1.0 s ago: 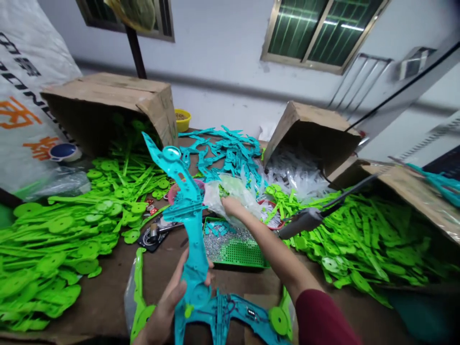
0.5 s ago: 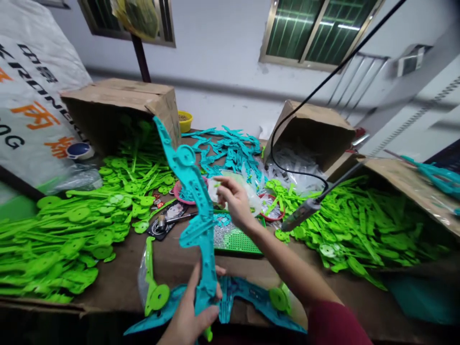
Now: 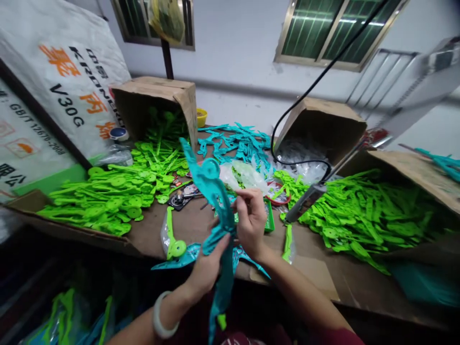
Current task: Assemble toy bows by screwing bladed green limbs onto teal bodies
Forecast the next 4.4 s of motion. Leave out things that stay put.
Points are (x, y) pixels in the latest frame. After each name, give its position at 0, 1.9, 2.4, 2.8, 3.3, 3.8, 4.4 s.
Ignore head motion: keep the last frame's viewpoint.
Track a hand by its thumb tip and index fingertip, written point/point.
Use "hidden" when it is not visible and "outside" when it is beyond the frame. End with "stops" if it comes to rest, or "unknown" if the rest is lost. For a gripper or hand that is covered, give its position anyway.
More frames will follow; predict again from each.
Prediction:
teal bow body cover shell: (226, 230) (292, 293) (294, 253) (219, 252) (226, 255) (220, 260) (230, 265)
left hand: (225, 233)/(221, 220) (282, 341)/(287, 269) (254, 253)/(275, 232) unknown

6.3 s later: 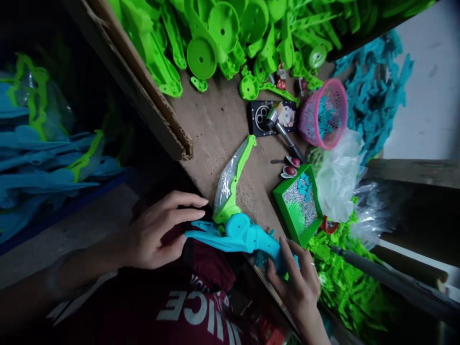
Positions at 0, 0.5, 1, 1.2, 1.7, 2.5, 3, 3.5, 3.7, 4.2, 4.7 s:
teal bow body cover shell: (273, 249) (267, 244) (276, 253) (277, 257) (278, 261) (277, 256) (286, 270) (279, 255) (274, 255) (293, 273) (287, 257)
left hand: (184, 230)/(206, 215) (195, 244)/(208, 224) (214, 234)/(227, 225) (214, 235)/(235, 219) (219, 228)/(236, 211) (224, 240)/(238, 229) (243, 262)/(281, 269) (259, 246)/(285, 234) (252, 243)/(281, 233) (251, 260)/(292, 275) (240, 246)/(276, 262)
right hand: (271, 257)/(281, 238) (263, 256)/(271, 233) (262, 269)/(278, 234) (262, 270)/(277, 234) (261, 274)/(275, 236) (266, 267)/(279, 242) (294, 282)/(303, 265) (283, 301)/(283, 289) (284, 295)/(287, 279) (297, 315)/(298, 298) (284, 308)/(283, 290)

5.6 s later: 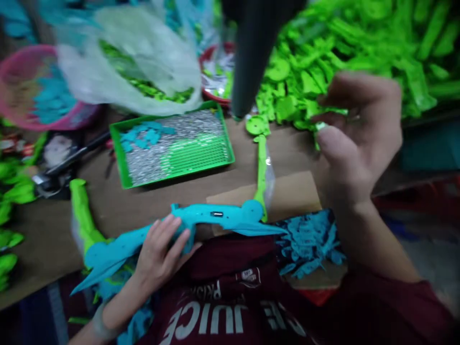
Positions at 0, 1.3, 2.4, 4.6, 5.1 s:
teal bow body cover shell: (180, 226) (203, 215) (203, 216) (201, 223) (201, 223)
gray electric screwdriver: (255, 53) (145, 105) (153, 110) (228, 67) (223, 64)
left hand: (193, 240)/(192, 226) (195, 244)/(207, 226) (197, 242)/(207, 227) (146, 141)/(153, 146) (173, 177)/(175, 177)
right hand: (319, 133)/(319, 100) (121, 154)/(116, 130) (136, 156)/(133, 130) (172, 115)/(171, 88) (169, 112)/(176, 89)

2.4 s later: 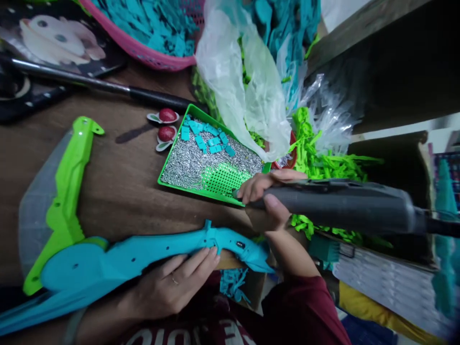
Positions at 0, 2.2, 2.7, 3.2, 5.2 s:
gray electric screwdriver: (338, 206) (328, 182) (325, 176) hidden (363, 220)
small teal cover plate: hidden hidden (235, 213) (240, 241) (243, 247)
left hand: (202, 278)/(217, 262) (214, 146)/(209, 150) (255, 217)/(244, 212) (254, 246)/(257, 245) (247, 262)/(253, 251)
right hand: (275, 202)/(286, 181) (291, 178)/(303, 163) (298, 179)/(303, 164) unknown

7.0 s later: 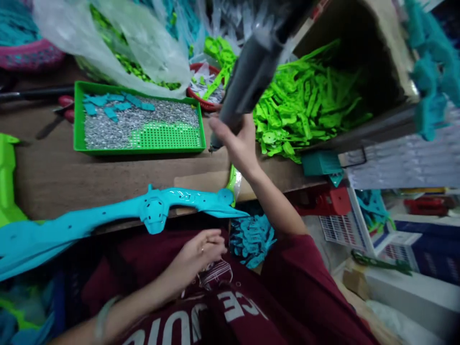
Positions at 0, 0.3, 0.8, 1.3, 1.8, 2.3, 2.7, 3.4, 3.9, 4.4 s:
teal bow body cover shell: (153, 209) (151, 209) (125, 225) (119, 222) (108, 216) (110, 213) (110, 214) (112, 215) stops
green limb with clear blade: (6, 182) (6, 182) (21, 173) (19, 164) (1, 154) (4, 146) (1, 153) outside outside (4, 151)
green limb with clear blade: (234, 182) (239, 175) (243, 200) (240, 192) (227, 188) (228, 190) (227, 184) (228, 185) stops
gray electric screwdriver: (243, 86) (214, 90) stops
small teal cover plate: (185, 196) (188, 197) (166, 219) (161, 217) (152, 212) (151, 209) stops
left hand: (217, 240)/(222, 234) (219, 202)/(223, 204) (209, 232)/(209, 228) (209, 230)/(206, 221) (199, 226)/(195, 217) (196, 225)/(191, 216) (196, 224)/(191, 213) (197, 220)/(191, 210) stops
right hand: (221, 112)/(228, 108) (237, 212)/(240, 217) (233, 243)/(230, 241) (238, 255)/(229, 238) (216, 267)/(211, 235) (212, 265)/(212, 233) (220, 248)/(221, 232) (227, 244)/(220, 234) (225, 243)/(218, 234) (224, 245)/(221, 230)

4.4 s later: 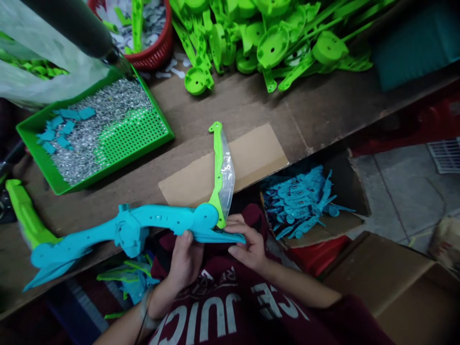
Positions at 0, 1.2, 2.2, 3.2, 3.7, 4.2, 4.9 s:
teal bow body cover shell: (130, 230) (106, 251) (97, 245) (115, 229) (168, 203) (149, 220) (107, 258)
green limb with clear blade: (27, 215) outside outside outside (52, 218) (70, 224) (94, 234)
green limb with clear blade: (223, 173) (210, 190) (223, 189) (234, 180) (238, 176) (181, 206) (54, 273)
small teal cover plate: (157, 218) (140, 236) (131, 230) (145, 209) hidden hidden hidden
left hand: (187, 228)/(196, 211) (191, 250)/(197, 239) (195, 244)/(203, 234) (207, 224)/(212, 215) (223, 236)/(227, 210) (84, 282)/(112, 264) (110, 276)/(126, 253)
right hand: (229, 251)/(224, 232) (200, 184)/(201, 175) (212, 197)/(218, 186) (217, 229)/(230, 245) (241, 206)/(257, 213) unknown

